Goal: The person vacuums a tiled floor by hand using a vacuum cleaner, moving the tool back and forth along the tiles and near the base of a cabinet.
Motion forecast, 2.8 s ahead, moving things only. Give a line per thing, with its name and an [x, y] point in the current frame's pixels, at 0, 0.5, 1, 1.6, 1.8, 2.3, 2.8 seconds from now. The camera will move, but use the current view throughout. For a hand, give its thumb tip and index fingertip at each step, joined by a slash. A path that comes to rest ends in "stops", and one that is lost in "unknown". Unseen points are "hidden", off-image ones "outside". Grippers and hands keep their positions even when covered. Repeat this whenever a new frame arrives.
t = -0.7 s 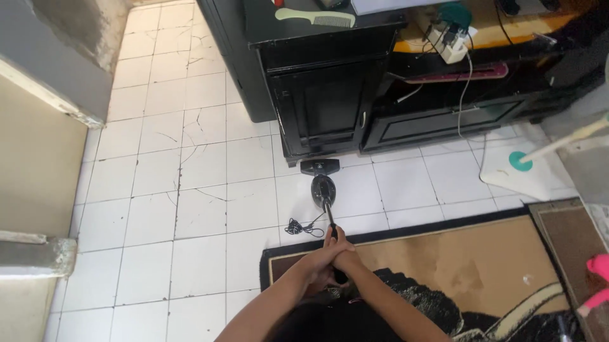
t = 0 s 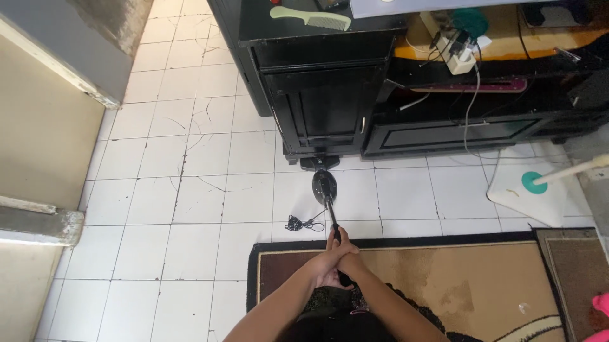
black stick vacuum cleaner: [324, 187] [337, 231] [333, 260] [347, 239] [350, 223] [356, 188] [363, 201]
left hand: [355, 250]/[336, 236] [374, 299]/[360, 282] outside/[366, 334] [385, 320]/[375, 307] [392, 299]/[376, 287] [403, 245]/[389, 244] [414, 264]/[394, 259]
right hand: [333, 238]/[339, 224] [347, 278]/[354, 261] [350, 312]/[358, 292] [360, 290]/[366, 273] [364, 272]/[369, 257] [370, 238]/[376, 224] [379, 252]/[386, 236]

